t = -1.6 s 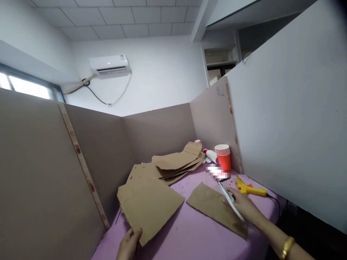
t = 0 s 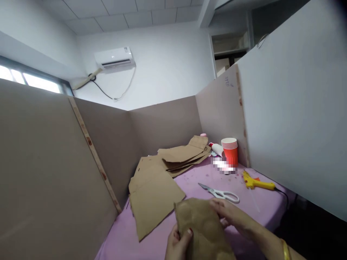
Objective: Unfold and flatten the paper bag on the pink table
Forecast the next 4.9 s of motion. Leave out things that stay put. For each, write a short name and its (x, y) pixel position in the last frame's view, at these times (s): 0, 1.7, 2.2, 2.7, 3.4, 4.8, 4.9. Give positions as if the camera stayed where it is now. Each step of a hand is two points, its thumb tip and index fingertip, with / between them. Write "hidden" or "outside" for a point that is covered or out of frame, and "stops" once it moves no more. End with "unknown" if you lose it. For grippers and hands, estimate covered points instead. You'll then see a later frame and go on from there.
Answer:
small brown and white paper bag piece: (203, 231) (202, 253) (210, 251) (200, 226) (199, 228) (200, 239) (202, 238)
right hand: (209, 204)/(205, 211) (206, 241)/(194, 240) (217, 235)/(202, 209) (211, 186)/(215, 200) (203, 209)/(208, 203) outside outside

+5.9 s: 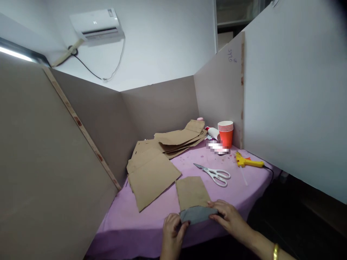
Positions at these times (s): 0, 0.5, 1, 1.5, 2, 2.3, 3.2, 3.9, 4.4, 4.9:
left hand: (188, 221)/(185, 227) (187, 228)/(189, 219) (192, 214)/(193, 203) (192, 211)/(193, 204) (193, 216)/(192, 208) (191, 212)/(180, 194) (191, 202)/(187, 202) (171, 190)/(185, 189) (175, 195)/(168, 185) (182, 198)/(175, 186)
right hand: (209, 216)/(206, 215) (192, 181)/(193, 179) (198, 187)/(202, 189) (201, 184)/(198, 189) (203, 198)/(199, 181) (202, 203)/(201, 182) (211, 179)/(201, 180) (200, 184)/(191, 180) (200, 188)/(200, 176) (203, 186)/(202, 178)

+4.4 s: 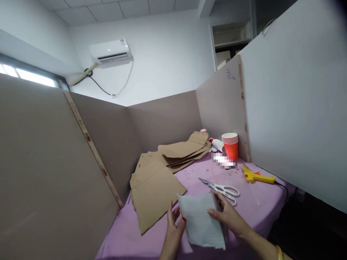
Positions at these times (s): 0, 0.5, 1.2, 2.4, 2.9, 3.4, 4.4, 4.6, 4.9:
small brown and white paper bag piece: (202, 221) (202, 218) (201, 222) (203, 218) (195, 215) (196, 208) (195, 182) (199, 183) (203, 189)
white-handled scissors: (219, 189) (219, 189) (219, 189) (219, 189) (219, 189) (219, 189) (224, 193) (226, 195) (230, 197)
left hand: (182, 215)/(174, 202) (189, 219)/(181, 204) unknown
right hand: (209, 208)/(208, 193) (212, 205)/(210, 195) (214, 202)/(216, 197) (214, 211)/(217, 207) (207, 211)/(197, 210) (209, 189)/(204, 194) (233, 201)/(230, 196) (235, 202)/(232, 200) (237, 203)/(235, 202)

